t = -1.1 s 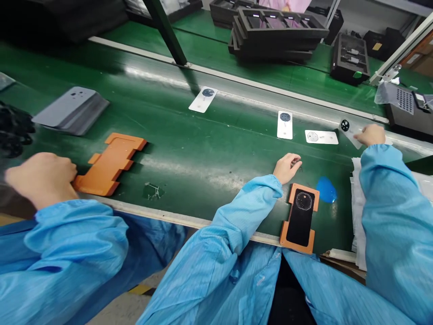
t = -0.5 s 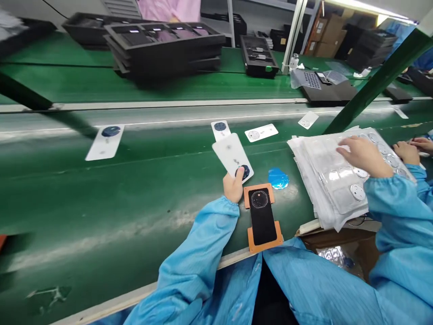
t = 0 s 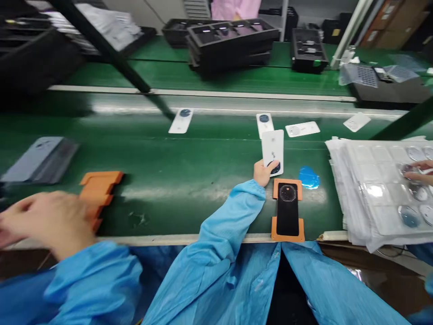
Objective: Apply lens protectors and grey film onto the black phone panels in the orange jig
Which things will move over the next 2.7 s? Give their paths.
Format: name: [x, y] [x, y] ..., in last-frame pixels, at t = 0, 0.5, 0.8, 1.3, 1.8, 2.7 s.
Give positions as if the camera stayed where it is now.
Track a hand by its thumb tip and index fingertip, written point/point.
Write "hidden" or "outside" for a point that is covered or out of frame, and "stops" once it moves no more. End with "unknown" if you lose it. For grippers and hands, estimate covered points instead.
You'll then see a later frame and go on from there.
translucent grey film with dark camera circle: [273, 152] [269, 150] [271, 151] [266, 149] [278, 156] [282, 162]
round shiny lens protector: hidden [334, 198] [285, 191] stops
left hand: [278, 161]/[275, 160] [272, 156]/[273, 161] [275, 158]/[274, 160] [269, 152]/[270, 151] [280, 162]/[284, 161] [282, 167]/[286, 161]

